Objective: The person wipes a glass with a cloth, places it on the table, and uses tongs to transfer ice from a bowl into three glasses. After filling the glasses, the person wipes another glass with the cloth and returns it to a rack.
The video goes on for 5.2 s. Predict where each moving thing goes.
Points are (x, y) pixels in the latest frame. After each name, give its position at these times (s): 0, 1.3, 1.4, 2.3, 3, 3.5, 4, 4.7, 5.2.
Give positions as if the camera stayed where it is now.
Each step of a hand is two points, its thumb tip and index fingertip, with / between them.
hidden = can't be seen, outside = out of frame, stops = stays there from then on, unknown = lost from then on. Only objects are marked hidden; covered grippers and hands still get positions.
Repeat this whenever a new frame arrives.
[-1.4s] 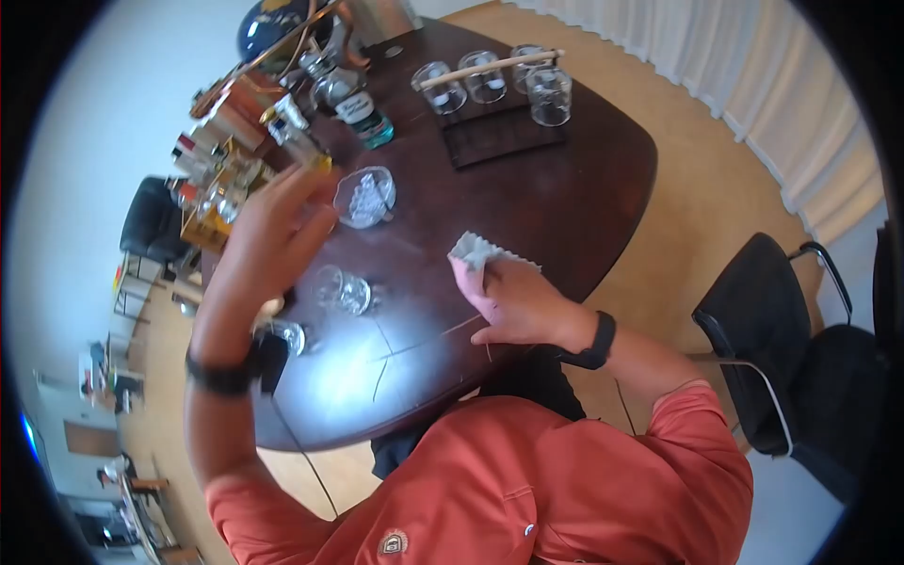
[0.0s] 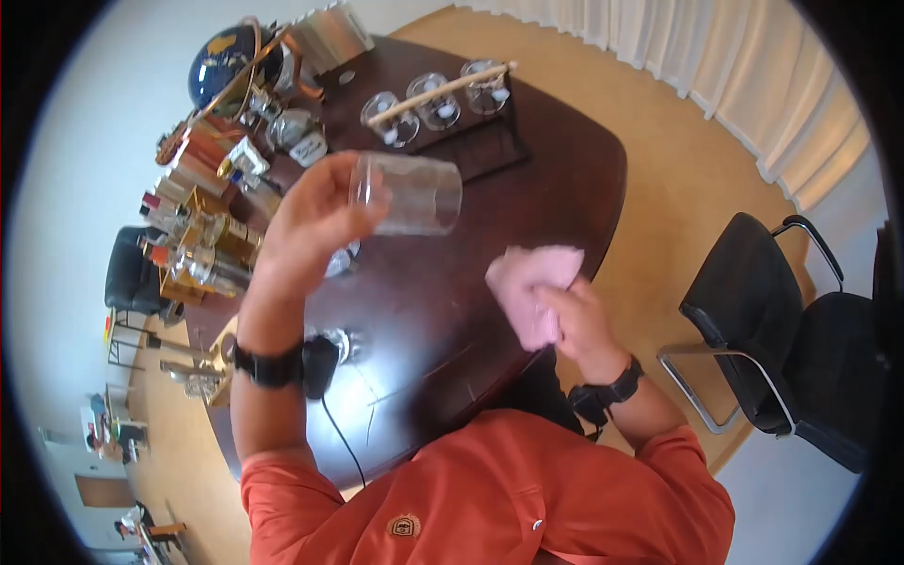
clear patterned drinking glass: (407, 195) (313, 416) (329, 402) (331, 390) (349, 377) (373, 380) (379, 380) (357, 318) (359, 317)
pink and grey cloth: (534, 290) (344, 403) (363, 389) (374, 374) (383, 364) (394, 369) (397, 354) (467, 307) (475, 284)
left hand: (373, 208)/(374, 165) (252, 401)/(259, 371) (259, 392)/(236, 352) (336, 417)/(315, 364) (357, 400)/(326, 344) (384, 411)/(371, 349) (397, 406)/(380, 342) (376, 345)/(329, 310) (374, 427)/(373, 416)
right hand: (539, 286)/(529, 261) (325, 441)/(313, 410) (338, 417)/(330, 390) (359, 388)/(338, 369) (360, 389)/(347, 365) (377, 407)/(369, 389) (383, 400)/(373, 384) (454, 362)/(441, 327) (460, 340)/(456, 322)

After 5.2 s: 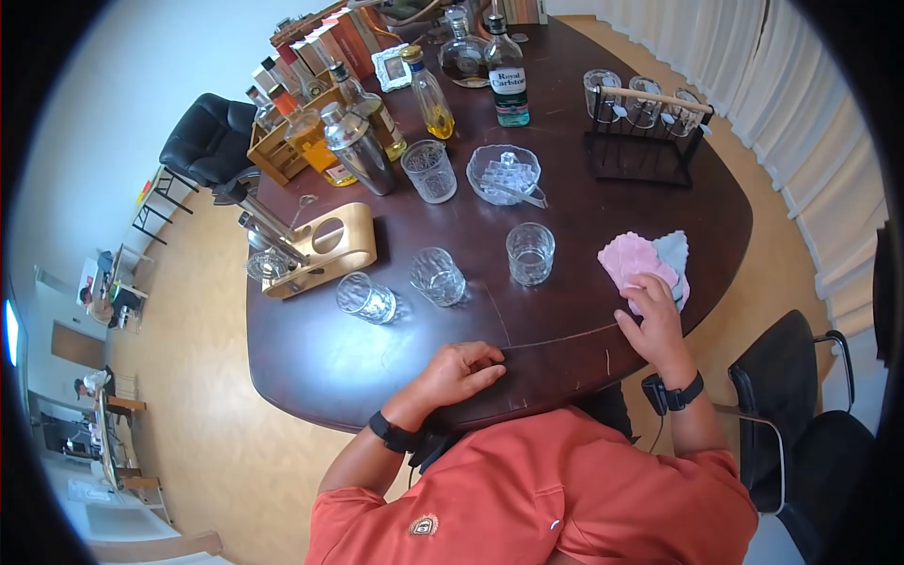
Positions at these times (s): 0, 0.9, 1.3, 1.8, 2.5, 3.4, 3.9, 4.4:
pink and grey cloth: (644, 267) (644, 267) (644, 267) (644, 267) (636, 268) (607, 291) stops
metal ice tongs: (517, 194) (517, 194) (517, 194) (517, 194) (517, 194) (514, 193) (507, 180) (521, 175)
left hand: (501, 372)/(498, 360) (501, 359)/(501, 356) (500, 361)/(501, 355) (501, 361)/(500, 355) (499, 361)/(498, 356) (513, 361)/(514, 345) stops

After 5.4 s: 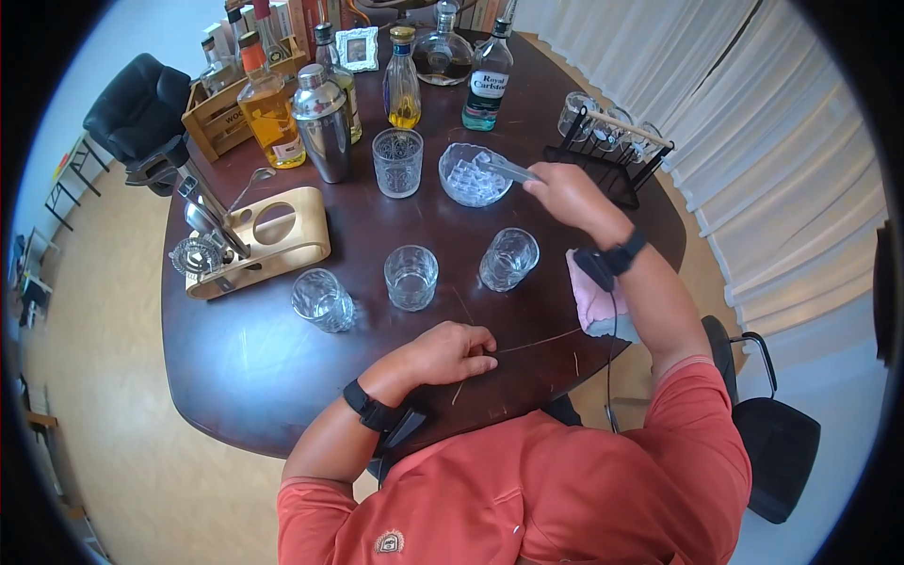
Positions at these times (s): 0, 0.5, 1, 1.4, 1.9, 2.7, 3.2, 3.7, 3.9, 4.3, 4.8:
metal ice tongs: (510, 171) (558, 252) (510, 181) (504, 178) (467, 222) (477, 174) (476, 158) (333, 248) (495, 51) (520, 142) (513, 180)
right hand: (528, 190)/(532, 185) (589, 273)/(589, 251) (529, 187)/(534, 180) (522, 186)/(528, 182) (505, 229)/(502, 210) (496, 180)/(500, 169) (501, 170)/(499, 158) (380, 255)/(371, 222) (505, 96)/(488, 32) (548, 171)/(550, 142) (537, 177)/(536, 175)

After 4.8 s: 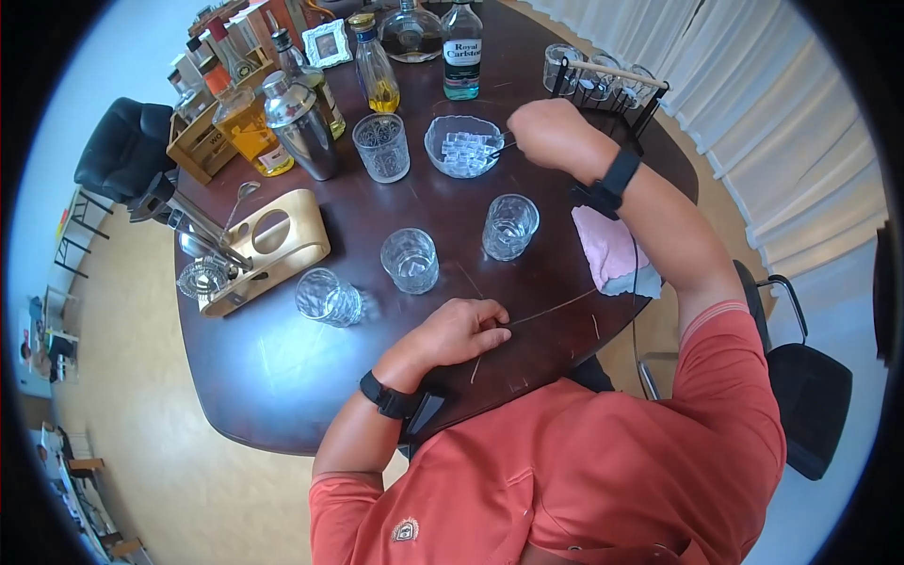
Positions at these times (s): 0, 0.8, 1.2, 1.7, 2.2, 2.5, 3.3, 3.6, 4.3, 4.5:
metal ice tongs: (500, 145) (464, 177) (468, 167) (498, 133) (505, 118) (560, 191) (469, 133) (471, 137) (372, 251) (332, 275)
right hand: (525, 138)/(524, 136) (509, 172)/(501, 153) (506, 175)/(499, 148) (515, 128)/(515, 129) (529, 122)/(527, 119) (597, 194)/(584, 172) (485, 135)/(480, 126) (489, 134)/(485, 133) (419, 238)/(404, 220) (379, 261)/(358, 244)

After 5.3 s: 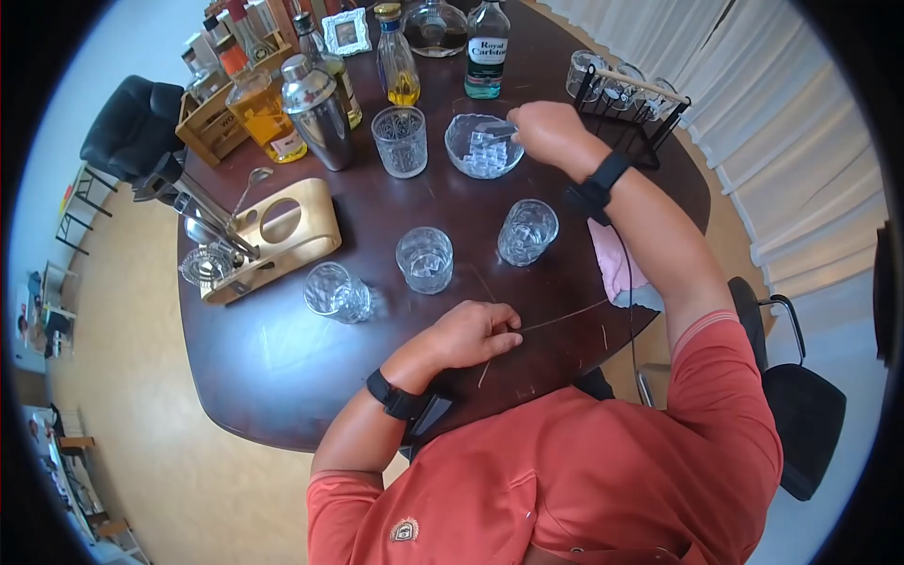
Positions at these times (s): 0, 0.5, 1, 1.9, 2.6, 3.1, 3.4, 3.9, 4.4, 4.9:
metal ice tongs: (497, 129) (496, 134) (469, 140) (502, 123) (477, 141) (507, 116) (525, 129) (514, 139) (583, 189) (529, 117)
right hand: (520, 134)/(519, 129) (518, 137)/(515, 136) (508, 143)/(497, 127) (526, 129)/(525, 118) (514, 142)/(506, 125) (546, 136)/(537, 108) (542, 114)/(542, 112) (530, 121)/(531, 122) (626, 195)/(619, 173) (555, 114)/(550, 110)

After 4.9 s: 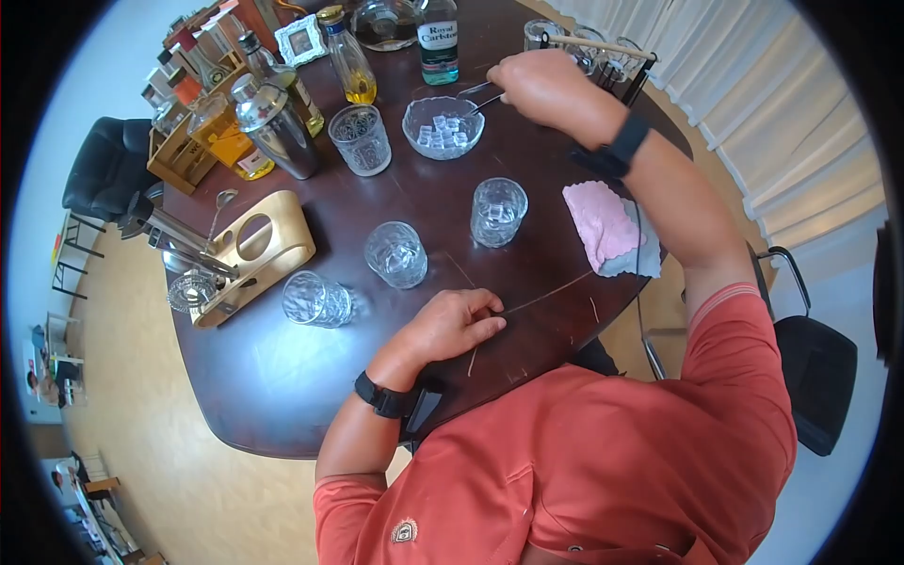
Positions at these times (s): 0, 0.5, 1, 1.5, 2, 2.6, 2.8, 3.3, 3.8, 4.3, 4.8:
metal ice tongs: (482, 95) (470, 113) (536, 163) (478, 115) (471, 118) (411, 189) (456, 108) (465, 114) (471, 112) (416, 146) (308, 267)
right hand: (507, 87)/(503, 84) (487, 99)/(487, 102) (572, 170)/(557, 142) (506, 110)/(503, 100) (499, 99)/(495, 100) (455, 177)/(433, 156) (483, 101)/(470, 83) (486, 98)/(483, 102) (491, 103)/(489, 106) (459, 139)/(447, 119) (352, 252)/(328, 237)

